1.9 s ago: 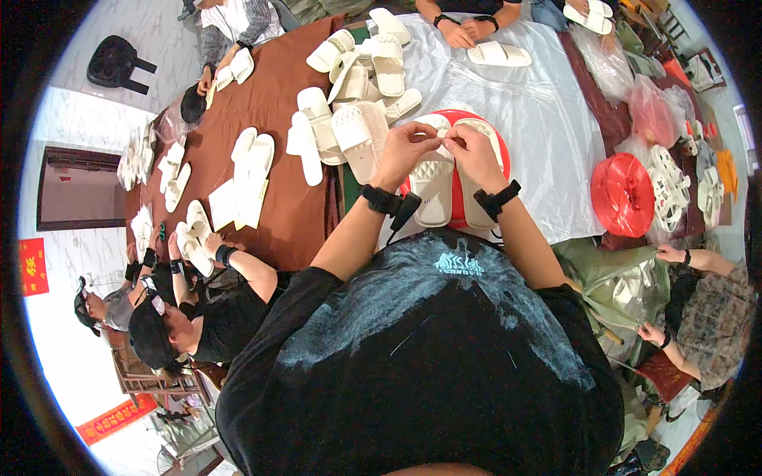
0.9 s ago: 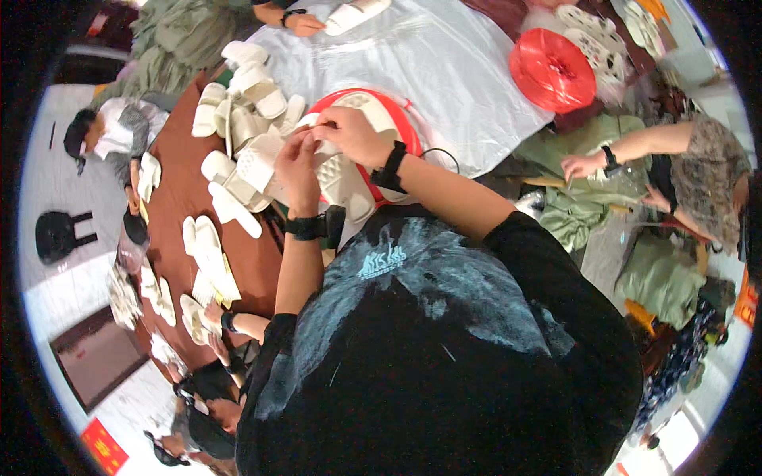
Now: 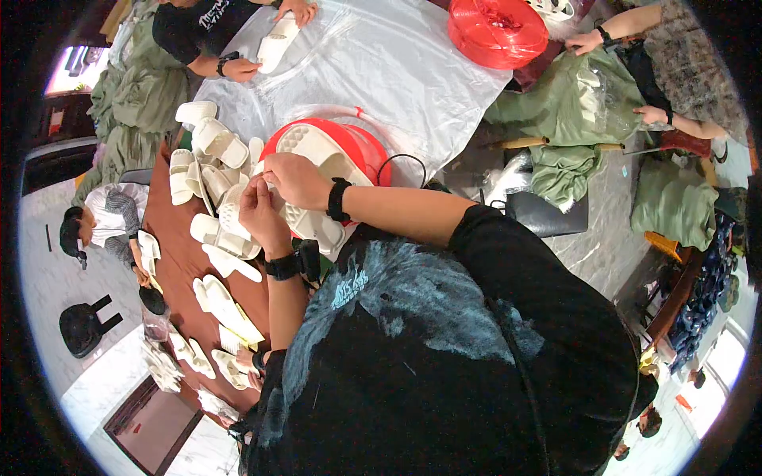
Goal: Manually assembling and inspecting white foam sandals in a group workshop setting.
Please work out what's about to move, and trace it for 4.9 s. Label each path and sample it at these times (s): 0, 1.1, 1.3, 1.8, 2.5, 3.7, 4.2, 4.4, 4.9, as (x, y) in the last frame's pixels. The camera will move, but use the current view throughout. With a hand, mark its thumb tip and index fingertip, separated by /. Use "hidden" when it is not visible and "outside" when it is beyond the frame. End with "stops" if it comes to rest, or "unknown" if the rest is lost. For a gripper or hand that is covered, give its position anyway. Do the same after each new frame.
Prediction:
white foam sandal: (310, 218) (310, 218) (310, 218) (310, 218) (299, 200) (355, 64) outside outside outside
white foam sandal: (327, 161) (327, 161) (327, 161) (327, 161) (333, 167) (406, 78) outside (435, 4) (435, 4)
left hand: (260, 182)/(263, 176) (262, 181)/(264, 178) (261, 180)/(264, 177) (271, 177)/(272, 174) (256, 197)/(254, 197) (315, 204)/(310, 206) (311, 197)/(308, 201) (312, 198)/(309, 203) (319, 195)/(313, 196)
right hand: (268, 173)/(272, 174) (267, 176)/(273, 174) (270, 173)/(271, 169) (276, 172)/(278, 169) (299, 196)/(274, 171) (365, 41)/(364, 11) (375, 3)/outside (362, 121)/(345, 104) (369, 115)/(355, 98)

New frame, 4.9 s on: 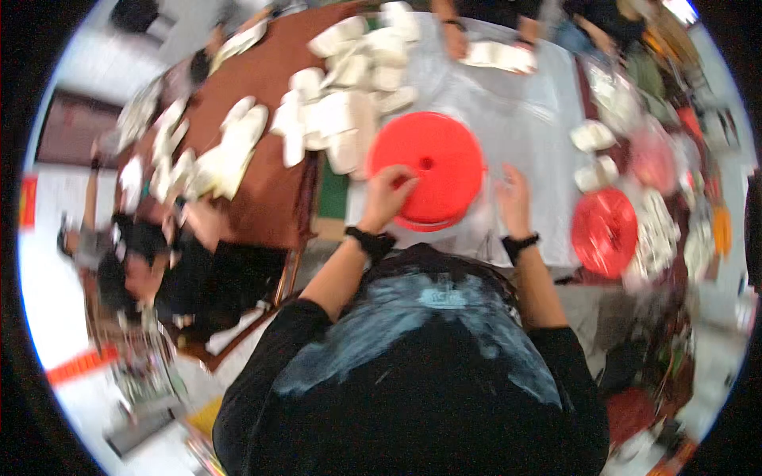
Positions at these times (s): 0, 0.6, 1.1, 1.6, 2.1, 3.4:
white foam sandal: (290, 127) (285, 127) (285, 119) (291, 98) (375, 79) (413, 155)
white foam sandal: (341, 129) (341, 129) (341, 129) (331, 106) (399, 151) (447, 171)
left hand: (416, 183)/(411, 177) (298, 161)/(293, 153) (296, 142)/(283, 120) (285, 137)/(278, 98) (362, 159)/(356, 105) (410, 192)/(404, 137)
right hand: (496, 183)/(504, 165) (467, 176)/(478, 156) (461, 179)/(473, 160) (457, 176)/(473, 158) (412, 178)/(434, 133) (423, 187)/(426, 158)

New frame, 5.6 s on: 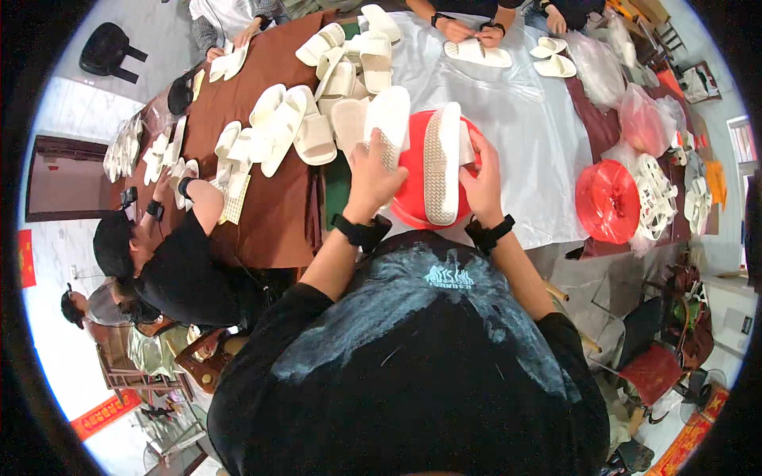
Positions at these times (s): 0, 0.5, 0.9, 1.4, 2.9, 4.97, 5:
white foam sandal: (385, 137) (388, 153) (396, 162) (402, 158) (393, 142) (413, 174) (413, 174)
white foam sandal: (445, 163) (448, 161) (458, 155) (460, 157) (452, 164) stops
left hand: (400, 172)/(374, 132) (380, 173)/(382, 152) (388, 178)/(380, 155) (389, 177)/(379, 149) (425, 161)/(424, 127) (508, 117)/(504, 117) (512, 120)/(508, 119)
right hand: (463, 165)/(474, 133) (466, 155)/(466, 128) (449, 173)/(459, 126) (486, 177)/(489, 143) (479, 134)/(480, 135) (485, 143)/(483, 135) (483, 144)/(481, 138)

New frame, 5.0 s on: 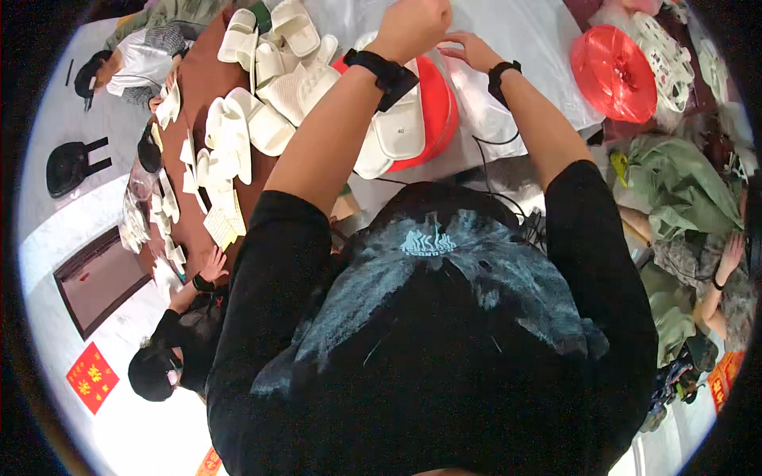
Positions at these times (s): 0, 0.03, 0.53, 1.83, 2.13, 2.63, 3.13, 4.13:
thin clear plastic tie: hidden hidden hidden hidden (375, 266) (387, 267) (385, 260) (333, 250)
left hand: (447, 17)/(444, 17) (453, 19)/(449, 19) (354, 10)/(358, 16) (359, 269)/(358, 263) (357, 271)/(358, 265) (363, 271)/(363, 266) (325, 255)/(324, 247) (306, 226)/(317, 229)
right hand: (445, 51)/(441, 42) (444, 53)/(440, 47) (476, 58)/(469, 54) (410, 257)/(402, 252) (400, 272)/(401, 266) (416, 267)/(413, 263) (403, 258)/(403, 254) (375, 268)/(373, 266)

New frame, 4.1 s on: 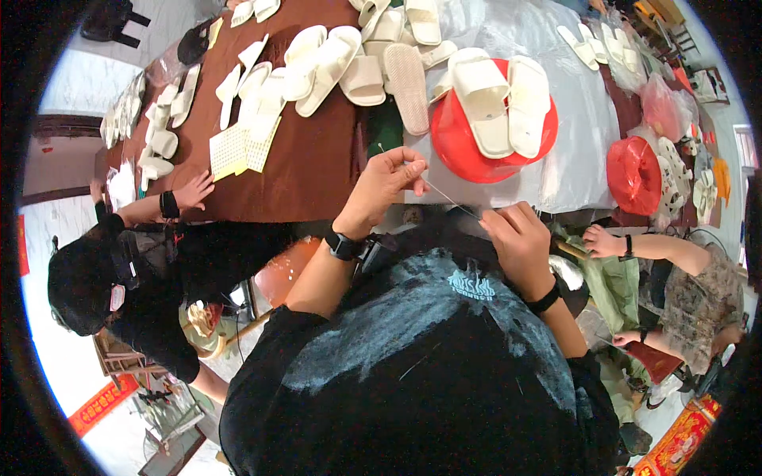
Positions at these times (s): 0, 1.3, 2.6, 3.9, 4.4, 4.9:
white foam sandal: (527, 105) (527, 105) (523, 102) (509, 114) stops
thin clear plastic tie: (443, 195) hidden hidden (508, 55) (489, 58) (487, 58)
left hand: (420, 160)/(425, 171) (458, 140)/(457, 139) (483, 44)/(482, 43) (494, 55)/(496, 53) (480, 59)/(478, 53) (477, 60)/(474, 59)
right hand: (487, 226)/(492, 220) (527, 136)/(530, 135) (511, 118)/(511, 112) (521, 67)/(522, 53) (500, 60)/(498, 62) (496, 58)/(494, 60)

